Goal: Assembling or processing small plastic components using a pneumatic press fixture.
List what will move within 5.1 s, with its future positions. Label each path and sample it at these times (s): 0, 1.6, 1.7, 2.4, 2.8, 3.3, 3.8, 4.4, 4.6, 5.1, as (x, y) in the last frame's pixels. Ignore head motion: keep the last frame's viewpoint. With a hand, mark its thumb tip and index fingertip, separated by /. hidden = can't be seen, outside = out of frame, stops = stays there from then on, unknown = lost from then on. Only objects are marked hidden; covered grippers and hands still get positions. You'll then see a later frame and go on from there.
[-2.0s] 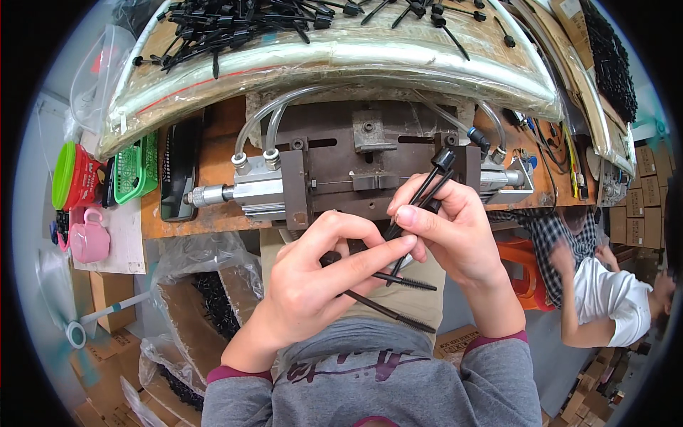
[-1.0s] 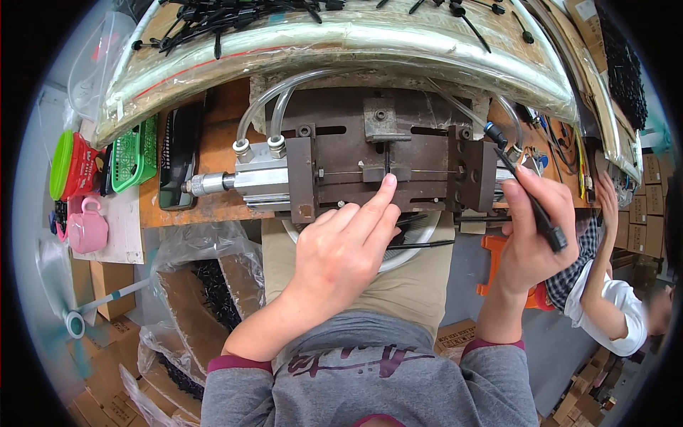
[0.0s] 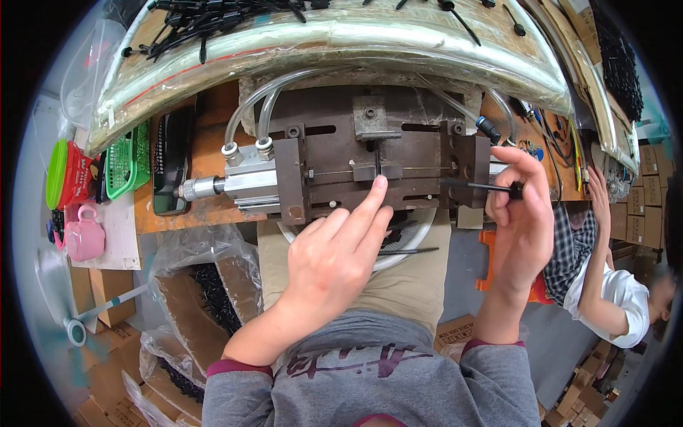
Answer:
bunch of black plastic wands: (409, 251) (292, 229) (300, 230) (331, 233) hidden hidden hidden hidden hidden hidden
black plastic wand: hidden hidden hidden hidden hidden hidden (363, 150) (377, 155) (379, 155) (377, 209)
left hand: (378, 235)/(381, 210) (333, 231)/(344, 225) (343, 234)/(355, 227) (347, 276)/(338, 178) (357, 247)/(359, 216) (377, 232)/(379, 212) (377, 226)/(373, 185) (379, 229)/(379, 215) (378, 230)/(379, 214) (309, 253)/(319, 249)
right hand: (527, 178)/(507, 146) (381, 247)/(375, 219) (381, 261)/(374, 232) (389, 232)/(388, 214) (456, 29)/(478, 16) (475, 58)/(474, 47) (460, 31)/(435, 6) (437, 4)/outside outside outside

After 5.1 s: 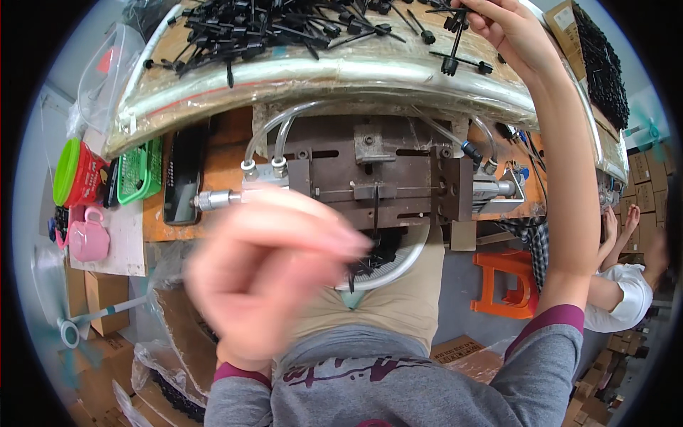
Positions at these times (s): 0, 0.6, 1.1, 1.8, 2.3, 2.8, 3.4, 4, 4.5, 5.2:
bunch of black plastic wands: (457, 27) (436, 43) (463, 20) (453, 49) (460, 42) (472, 59) (477, 67) (486, 76) (484, 84) (444, 166)
right hand: outside (445, 10)/(441, 8) (449, 16)/(444, 9) (451, 42)/(440, 32) (457, 34)/(449, 26) (483, 46)/(471, 32) (487, 49)/(482, 44) (504, 69)/(491, 45) (505, 75)/(489, 48) (452, 160)/(434, 135)

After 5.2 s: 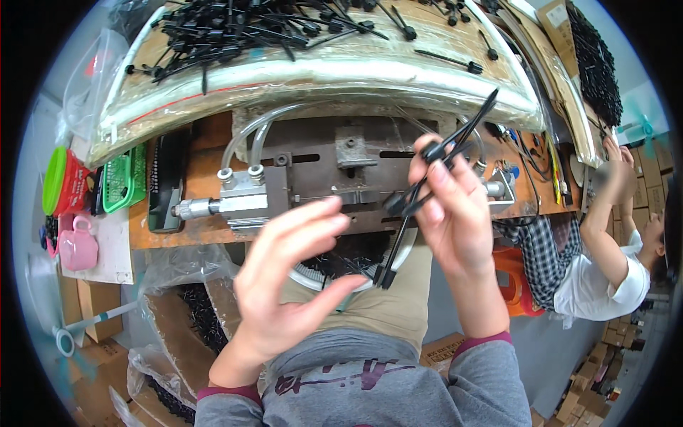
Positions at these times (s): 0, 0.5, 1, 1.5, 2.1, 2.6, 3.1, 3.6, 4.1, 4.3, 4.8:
bunch of black plastic wands: (432, 171) (451, 173) (454, 215) (416, 253) (430, 251) (429, 235) (469, 221) (446, 240) (462, 245) (453, 229) hidden
black plastic wand: hidden (390, 266) (361, 185) (362, 206) hidden hidden hidden hidden hidden hidden hidden
black plastic wand: hidden hidden hidden hidden (360, 185) (361, 204) hidden hidden hidden hidden hidden
black plastic wand: hidden hidden hidden hidden hidden hidden (360, 189) (361, 205) hidden hidden hidden
left hand: (358, 277)/(342, 224) (374, 320)/(382, 297) (360, 252)/(366, 233) (381, 285)/(396, 258) (363, 255)/(363, 234) (394, 296)/(399, 268) (359, 254)/(363, 234) (389, 269)/(390, 246) (361, 268)/(367, 241) (361, 255)/(366, 234) (374, 285)/(392, 254)
right hand: (441, 165)/(422, 139) (452, 174)/(445, 147) (439, 230)/(429, 204) (397, 272)/(386, 250) (421, 245)/(416, 239) (427, 228)/(410, 207) (459, 215)/(450, 196) (427, 233)/(419, 202) (427, 239)/(411, 215) (426, 249)/(409, 257) (375, 285)/(402, 270)

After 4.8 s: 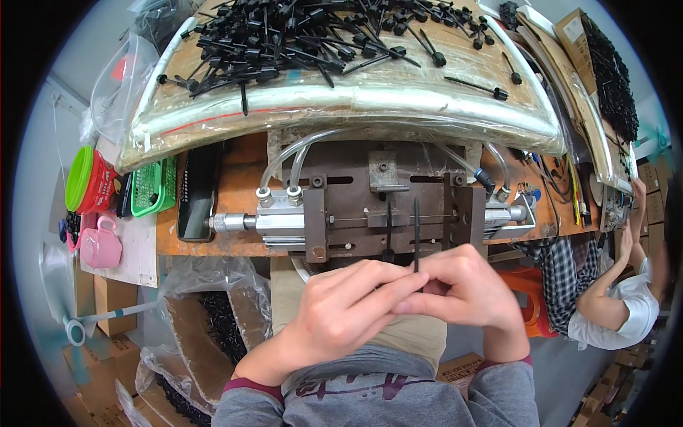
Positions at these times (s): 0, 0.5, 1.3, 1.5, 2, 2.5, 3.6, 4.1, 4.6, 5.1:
bunch of black plastic wands: hidden hidden hidden hidden hidden hidden (429, 65) (460, 71) (485, 56) (436, 225)
black plastic wand: (416, 237) (389, 206) hidden hidden hidden hidden hidden hidden hidden hidden
black plastic wand: (479, 88) (474, 84) (388, 215) (386, 207) (388, 234) hidden hidden hidden hidden hidden
black plastic wand: hidden hidden hidden hidden (234, 38) (312, 162) (387, 203) (389, 203) hidden hidden
left hand: (397, 303)/(415, 275) (387, 271)/(390, 255) (380, 41)/(377, 40) (383, 45)/(377, 40) outside (307, 234)/(295, 133) (387, 271)/(387, 257) (390, 272)/(389, 259) (396, 312)/(398, 282) (386, 295)/(399, 255)
right hand: (398, 303)/(423, 290) (496, 97)/(492, 86) (401, 277)/(395, 259) (397, 272)/(394, 255) (385, 103)/(402, 68) (332, 48)/(350, 16) (447, 83)/(433, 54) (469, 76)/(466, 60) (501, 64)/(484, 46) (451, 236)/(435, 203)

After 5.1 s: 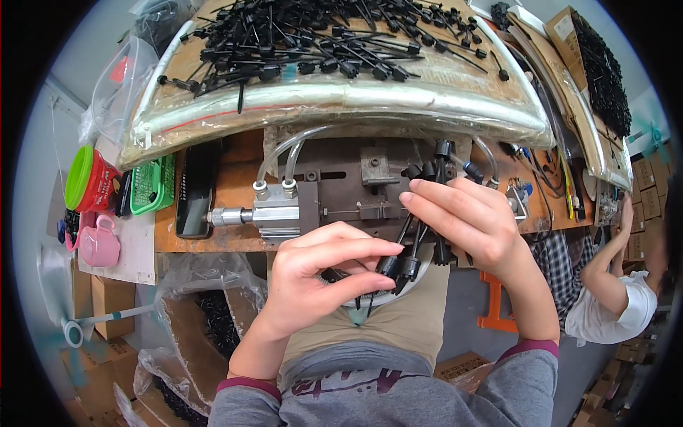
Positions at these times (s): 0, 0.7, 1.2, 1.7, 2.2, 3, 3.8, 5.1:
bunch of black plastic wands: (425, 213) (469, 221) (451, 207) (471, 218) (479, 214) (433, 256) (361, 264) (332, 250)
left hand: (378, 284)/(390, 243) (378, 266)/(380, 247) (396, 306)/(401, 271) (379, 265)/(382, 245) (389, 298)/(393, 277) (421, 310)/(403, 220) (367, 276)/(377, 265) (340, 264)/(353, 265)
right hand: (440, 225)/(423, 192) (453, 216)/(458, 196) (444, 232)/(434, 202) (454, 210)/(457, 193) (463, 205)/(467, 186) (440, 236)/(426, 239) (433, 251)/(439, 228) (390, 271)/(391, 257)

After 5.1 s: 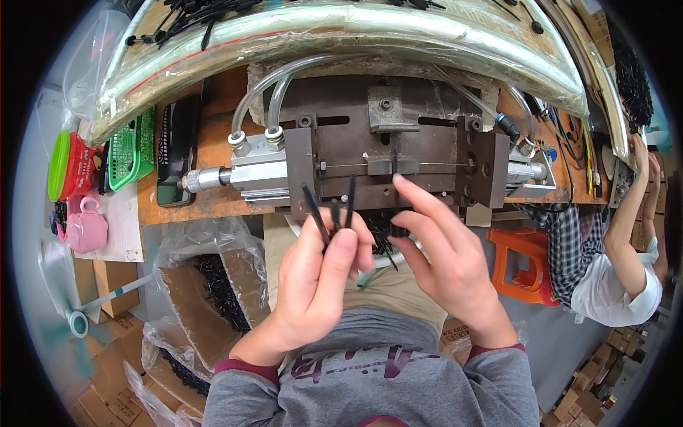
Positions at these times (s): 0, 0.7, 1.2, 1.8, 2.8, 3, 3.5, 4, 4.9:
bunch of black plastic wands: (334, 217) (347, 219) (281, 223) (305, 218) hidden hidden hidden hidden hidden
black plastic wand: hidden hidden hidden hidden (423, 224) (394, 292) hidden hidden hidden
left hand: (344, 235)/(360, 234) (358, 229)/(374, 222) (311, 231)/(335, 221) (340, 228)/(353, 184) (388, 239)/(392, 218) (386, 233)/(392, 210) (442, 389)/(435, 370) outside (483, 266)/(511, 253)
right hand: (403, 239)/(406, 224) (399, 285)/(397, 258) (408, 228)/(407, 214) (407, 257)/(413, 235) (416, 268)/(429, 249) (395, 301)/(402, 283) (372, 263)/(376, 251) (375, 256)/(379, 245) (374, 257)/(377, 246)

